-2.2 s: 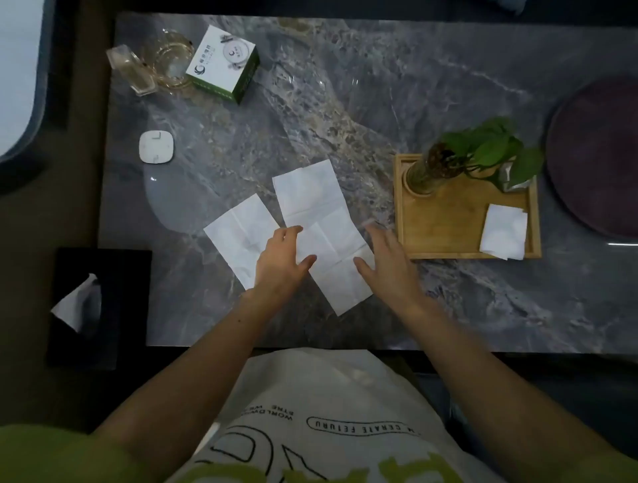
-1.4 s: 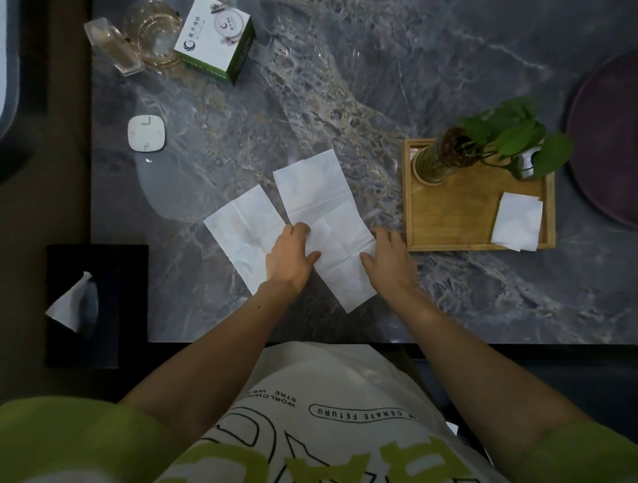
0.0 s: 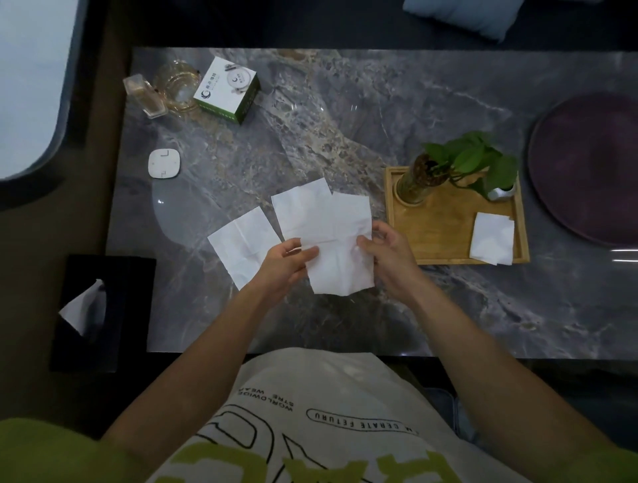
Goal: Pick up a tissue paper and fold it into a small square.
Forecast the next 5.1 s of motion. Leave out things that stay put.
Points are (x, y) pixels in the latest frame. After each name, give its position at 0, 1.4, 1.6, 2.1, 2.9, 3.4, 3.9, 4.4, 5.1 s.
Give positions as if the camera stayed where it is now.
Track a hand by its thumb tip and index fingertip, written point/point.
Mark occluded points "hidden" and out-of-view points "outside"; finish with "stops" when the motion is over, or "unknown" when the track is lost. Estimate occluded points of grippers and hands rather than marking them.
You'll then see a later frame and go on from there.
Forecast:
white tissue paper: (339, 245) (315, 198) (337, 185) (383, 143) outside outside outside outside outside
left hand: (315, 247)/(315, 239) (276, 189)/(278, 182) (288, 178)/(293, 168) (313, 139)/(320, 128) (320, 14)/outside outside outside outside outside
right hand: (357, 237)/(355, 227) (360, 191)/(354, 175) (383, 178)/(377, 164) (439, 137)/(433, 116) (530, 10)/outside outside outside unknown

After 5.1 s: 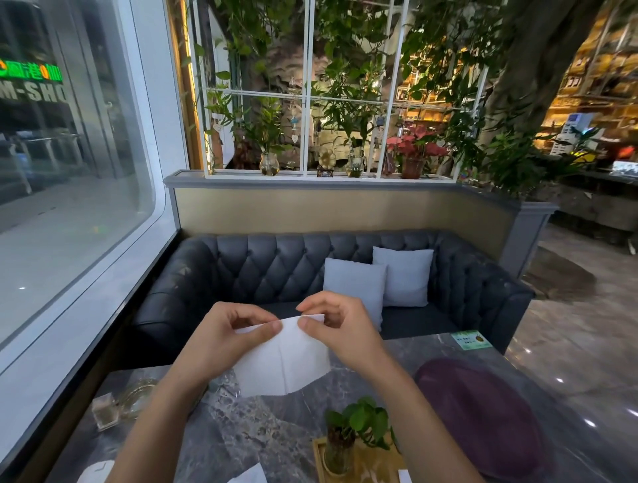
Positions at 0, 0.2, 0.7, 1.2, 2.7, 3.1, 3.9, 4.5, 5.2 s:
white tissue paper: (282, 357) (283, 352) (291, 352) (295, 345) (266, 355) (262, 368) (262, 394) (251, 405) (248, 414)
left hand: (280, 325)/(280, 329) (278, 324)/(280, 328) (273, 322)/(278, 326) (258, 324)/(262, 324) (251, 342)/(252, 344) (240, 366)/(243, 361) (220, 384)/(232, 382) (239, 381)/(242, 384) (243, 387)/(246, 391)
right hand: (300, 317)/(298, 309) (297, 317)/(294, 309) (303, 312)/(299, 315) (315, 308)/(312, 312) (278, 337)/(277, 323) (280, 361)/(277, 355) (285, 372)/(279, 369) (277, 358)/(262, 363) (259, 377)/(254, 381)

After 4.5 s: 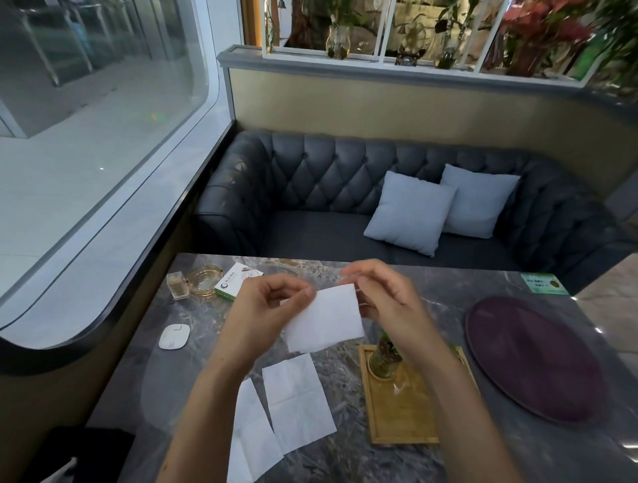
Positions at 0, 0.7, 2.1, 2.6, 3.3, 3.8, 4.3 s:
white tissue paper: (325, 319) (320, 326) (350, 312) (382, 335) (400, 396) (395, 413) (393, 415)
left hand: (312, 292)/(315, 296) (315, 298)/(318, 303) (326, 309)/(329, 308) (357, 340)/(361, 334) (382, 403)/(379, 399) (375, 417)/(372, 411) (380, 429)/(379, 421)
right hand: (356, 276)/(340, 279) (333, 292)/(329, 295) (359, 293)/(358, 296) (392, 336)/(393, 319) (414, 398)/(414, 392) (407, 414)/(408, 397) (403, 416)/(405, 400)

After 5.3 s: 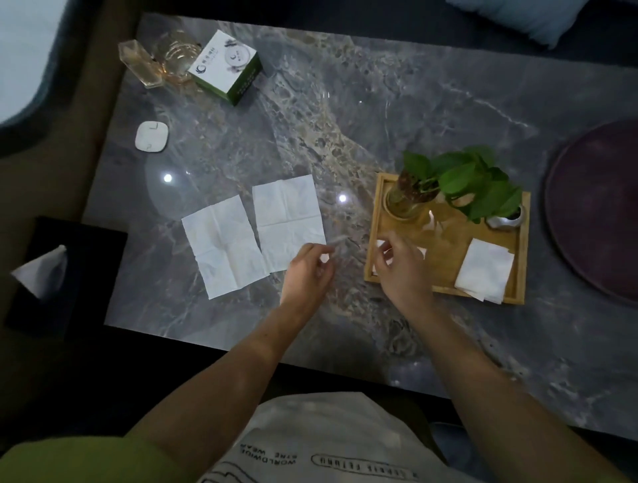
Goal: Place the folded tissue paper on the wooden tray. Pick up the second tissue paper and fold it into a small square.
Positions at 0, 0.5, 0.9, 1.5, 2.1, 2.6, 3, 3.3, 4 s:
white tissue paper: (289, 222) (289, 222) (290, 224) (293, 213) (277, 218) (275, 224) (287, 219) (299, 204) (291, 209)
left hand: (329, 259)/(328, 249) (261, 226)/(253, 216) (263, 210)/(256, 202) (261, 195)/(259, 200) (243, 200)/(237, 207) (222, 195)/(220, 175) (245, 212)/(248, 219) (244, 209)/(264, 192) (249, 181)/(264, 177)
right hand: (373, 246)/(374, 237) (307, 224)/(316, 215) (306, 230)/(320, 214) (315, 222)/(316, 216) (294, 214)/(285, 209) (298, 207)/(292, 196) (303, 196)/(295, 180) (315, 186)/(309, 169) (327, 183)/(317, 166)

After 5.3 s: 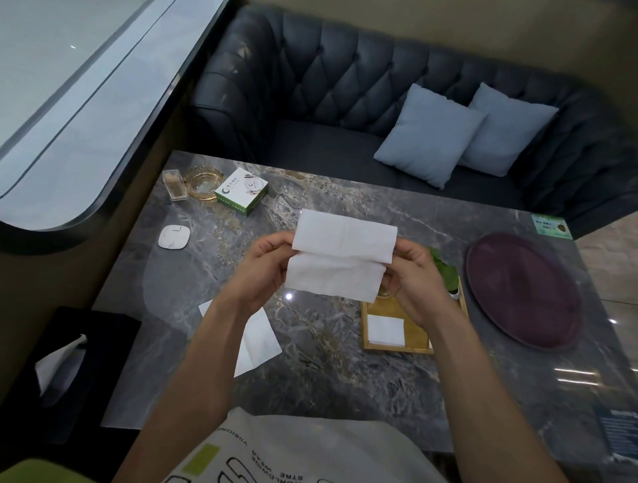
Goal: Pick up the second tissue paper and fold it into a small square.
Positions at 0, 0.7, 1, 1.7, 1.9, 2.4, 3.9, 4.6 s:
white tissue paper: (341, 256) (339, 265) (342, 264) (339, 266) (340, 271) (343, 274) (344, 292) (342, 255)
left hand: (299, 248)/(311, 249) (305, 230)/(314, 223) (318, 244)/(318, 228) (329, 245)/(330, 241) (333, 247)/(335, 246) (335, 250)/(338, 248) (342, 268)/(349, 262) (321, 244)/(325, 238)
right hand: (371, 253)/(362, 239) (377, 247)/(365, 250) (385, 234)/(371, 221) (361, 244)/(359, 243) (357, 247)/(358, 241) (356, 249)/(356, 252) (368, 237)/(369, 231) (364, 260)/(366, 251)

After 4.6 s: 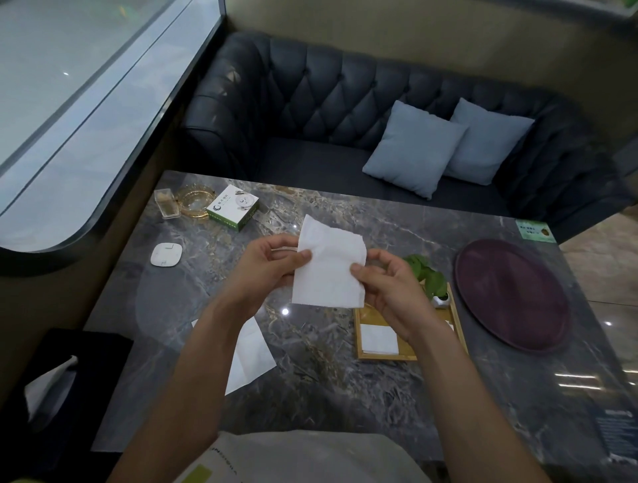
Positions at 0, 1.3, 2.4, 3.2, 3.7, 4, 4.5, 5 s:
white tissue paper: (329, 264) (335, 275) (327, 287) (363, 162) outside outside outside outside
left hand: (309, 254)/(312, 249) (292, 249)/(310, 249) (329, 260)/(332, 263) (362, 131)/(364, 134) outside outside unknown
right hand: (351, 268)/(352, 260) (358, 263)/(354, 261) (338, 253)/(334, 261) (389, 137)/(382, 137) outside outside unknown

